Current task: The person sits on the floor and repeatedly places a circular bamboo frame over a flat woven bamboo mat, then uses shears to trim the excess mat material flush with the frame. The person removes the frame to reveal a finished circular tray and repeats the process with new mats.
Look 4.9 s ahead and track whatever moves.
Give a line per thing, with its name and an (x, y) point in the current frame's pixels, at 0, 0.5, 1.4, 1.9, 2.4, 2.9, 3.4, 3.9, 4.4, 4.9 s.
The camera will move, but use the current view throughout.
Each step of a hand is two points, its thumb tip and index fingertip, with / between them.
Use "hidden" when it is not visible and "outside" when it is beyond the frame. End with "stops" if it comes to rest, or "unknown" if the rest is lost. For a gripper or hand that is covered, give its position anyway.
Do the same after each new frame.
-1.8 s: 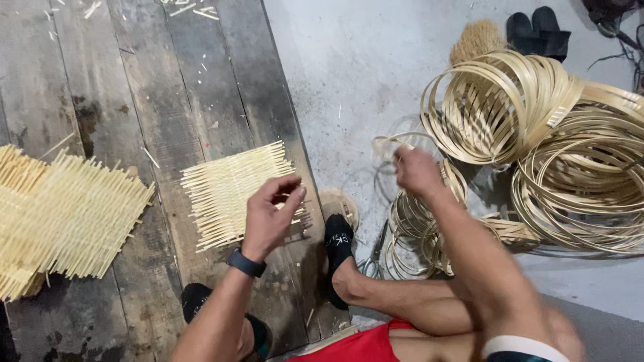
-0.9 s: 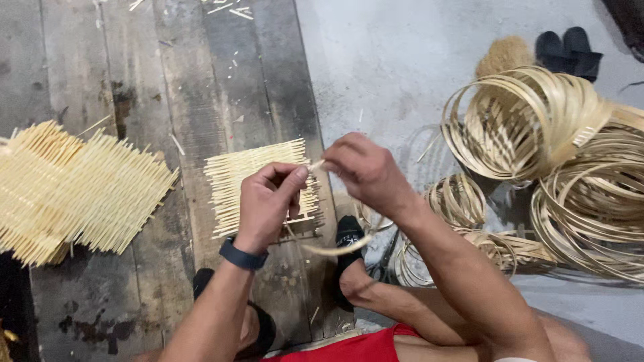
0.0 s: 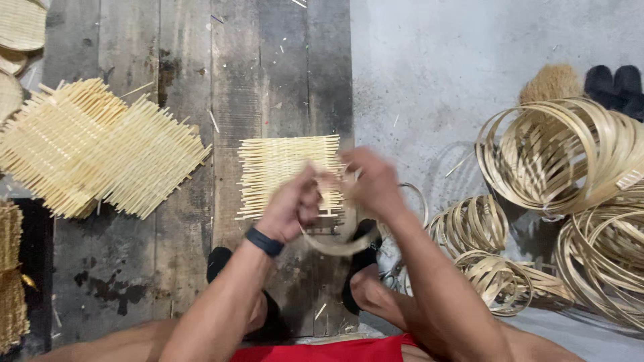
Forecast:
small bamboo hoop: (337, 213) (314, 210) (291, 175) (293, 186) (291, 183) (292, 183) (296, 186) (294, 181) (294, 179) (294, 176)
woven bamboo mat: (288, 177) (288, 177) (288, 177) (288, 177) (288, 177) (288, 177) (295, 186) stops
left hand: (307, 164)/(323, 178) (284, 162)/(273, 178) (262, 167)/(256, 163) (267, 177)/(260, 174) (267, 174)/(261, 171) (266, 177)/(261, 169) (297, 150)/(296, 144) (292, 148)/(291, 148) (293, 144)/(291, 146) (297, 135)/(292, 139)
right hand: (341, 171)/(340, 156) (353, 163)/(345, 181) (319, 166)/(324, 161) (319, 179)/(323, 171) (317, 174)/(322, 168) (318, 170)/(325, 166) (291, 206)/(297, 197) (290, 211)/(290, 225) (311, 144)/(317, 138) (295, 127)/(297, 138)

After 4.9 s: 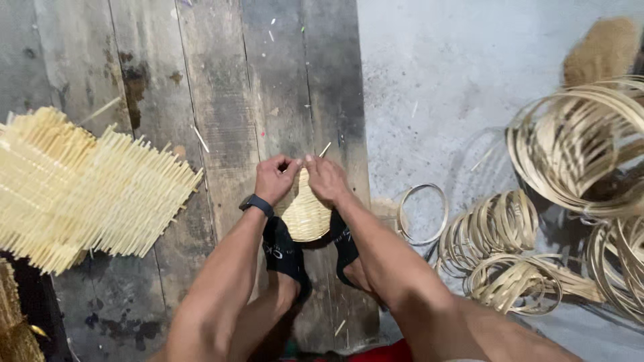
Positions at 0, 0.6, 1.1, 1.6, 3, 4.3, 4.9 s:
small bamboo hoop: (305, 204) (325, 206) (331, 208) (334, 205) (351, 207) stops
woven bamboo mat: (305, 206) (312, 193) (310, 204) (320, 202) (340, 201) stops
round wooden mold with block handle: hidden (324, 199) (335, 205) (339, 204) (355, 206) stops
large metal shears: (400, 291) (400, 291) (400, 291) (410, 306) (395, 211) (390, 190) (377, 188)
left hand: (305, 154)/(298, 156) (322, 247)/(328, 235) (350, 215)/(327, 181) (344, 219)/(344, 184) (362, 221)/(341, 189) (373, 219)/(373, 190) (358, 237)/(376, 214)
right hand: (301, 146)/(305, 154) (410, 252)/(414, 238) (416, 291)/(428, 308) (407, 306)/(418, 308) (410, 229)/(426, 210) (413, 202)/(422, 190) (402, 199)/(414, 184)

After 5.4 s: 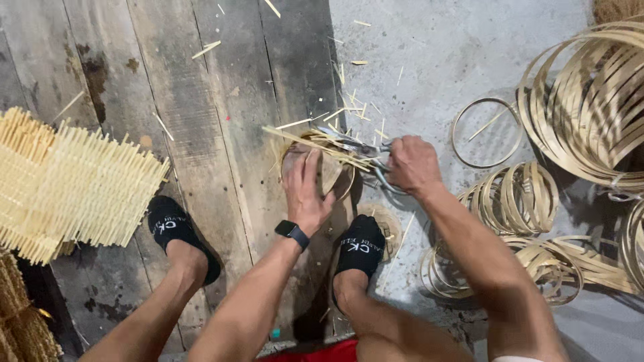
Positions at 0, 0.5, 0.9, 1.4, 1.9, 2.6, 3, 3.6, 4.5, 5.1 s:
round wooden mold with block handle: (321, 173) (321, 177) (316, 174) (318, 176) (313, 176) (310, 177) (317, 182) stops
large metal shears: (368, 157) (378, 159) (369, 156) (371, 158) (363, 153) (371, 151) (366, 156) (413, 136) stops
left hand: (329, 193)/(310, 150) (317, 203)/(329, 158) (321, 203)/(327, 147) (316, 212)/(331, 170) (332, 201)/(307, 152) (316, 205)/(312, 154) (317, 212)/(327, 162) (262, 164)/(262, 160) (310, 146)/(305, 140) (286, 176)/(280, 173)
right hand: (391, 161)/(399, 151) (399, 163)/(406, 153) (389, 161)/(394, 153) (390, 160)/(398, 150) (393, 156)/(393, 147) (395, 158)/(403, 151) (381, 165)/(392, 158) (369, 173)/(372, 163) (342, 164)/(345, 164) (344, 182)/(344, 183)

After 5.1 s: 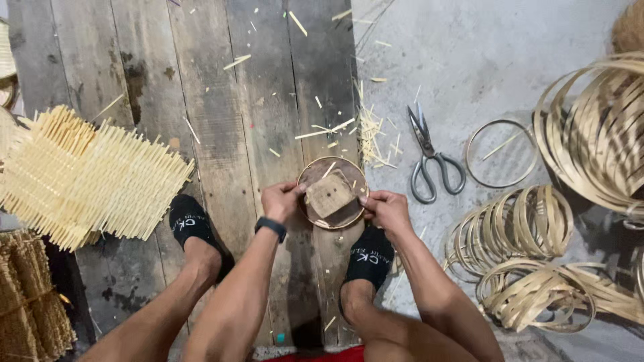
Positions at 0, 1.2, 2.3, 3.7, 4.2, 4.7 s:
small bamboo hoop: (332, 193) (326, 174) hidden hidden hidden hidden
woven bamboo mat: (332, 193) (325, 171) hidden hidden hidden hidden
round wooden mold with block handle: (331, 193) (342, 193) (360, 191) (305, 207) hidden hidden
woven bamboo mat: (131, 181) (131, 181) (131, 181) (260, 164) (295, 193) (293, 190)
left hand: (303, 185)/(297, 182) (308, 180)/(309, 168) (192, 134)/(159, 120) (255, 211)/(264, 197) (289, 225)/(262, 190) (263, 191)/(234, 177)
right hand: (359, 195)/(359, 196) (337, 202)/(351, 186) (378, 199)/(363, 186) (315, 188)/(312, 192) (326, 190)/(330, 182) (328, 186)/(331, 178)

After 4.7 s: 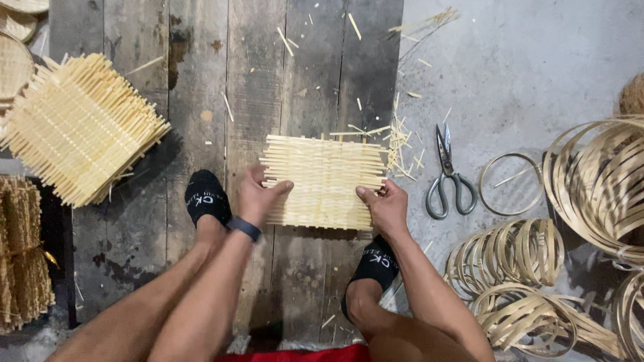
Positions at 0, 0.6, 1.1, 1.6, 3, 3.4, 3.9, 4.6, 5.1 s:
small bamboo hoop: (511, 184) (511, 184) (519, 185) (382, 256) (334, 218) (325, 185) (323, 186) (323, 186) (328, 189)
left hand: (291, 180)/(263, 162) (310, 226)/(310, 223) (353, 266)/(355, 262) (353, 202)/(362, 197) (291, 158)/(288, 179) (288, 172)/(285, 170) (287, 177)/(284, 170) (293, 177)/(286, 171) (328, 155)/(330, 148)
right hand: (358, 187)/(361, 180) (357, 189)/(365, 180) (498, 197)/(497, 195) (414, 266)/(427, 226) (386, 177)/(370, 194) (359, 180)/(365, 174) (360, 186)/(364, 177) (356, 180)/(362, 175) (301, 229)/(312, 182)

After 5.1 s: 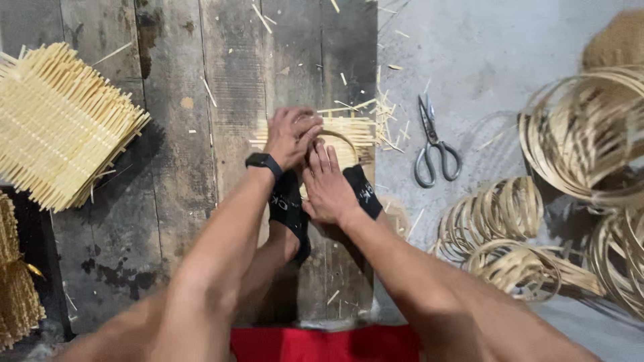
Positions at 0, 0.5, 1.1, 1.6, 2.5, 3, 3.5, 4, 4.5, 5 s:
large metal shears: (434, 143) (434, 143) (434, 143) (434, 143) (390, 162) (391, 154) (387, 156) stops
small bamboo hoop: (322, 164) (319, 161) (318, 163) (328, 163) (338, 157) (345, 163) stops
woven bamboo mat: (320, 156) (320, 157) (320, 163) (329, 161) (338, 153) (347, 160) stops
left hand: (319, 129)/(320, 121) (320, 123)/(320, 120) (328, 128)/(327, 121) (310, 197)/(313, 190) (355, 175)/(327, 134) (353, 185)/(345, 136) (344, 194)/(353, 141) (356, 182)/(336, 139) (347, 188)/(349, 138) (343, 193)/(362, 147)
right hand: (299, 205)/(306, 156) (311, 171)/(316, 137) (341, 116)/(340, 105) (440, 173)/(447, 165) (394, 176)/(412, 160) (402, 167)/(417, 155) (399, 168)/(412, 155) stops

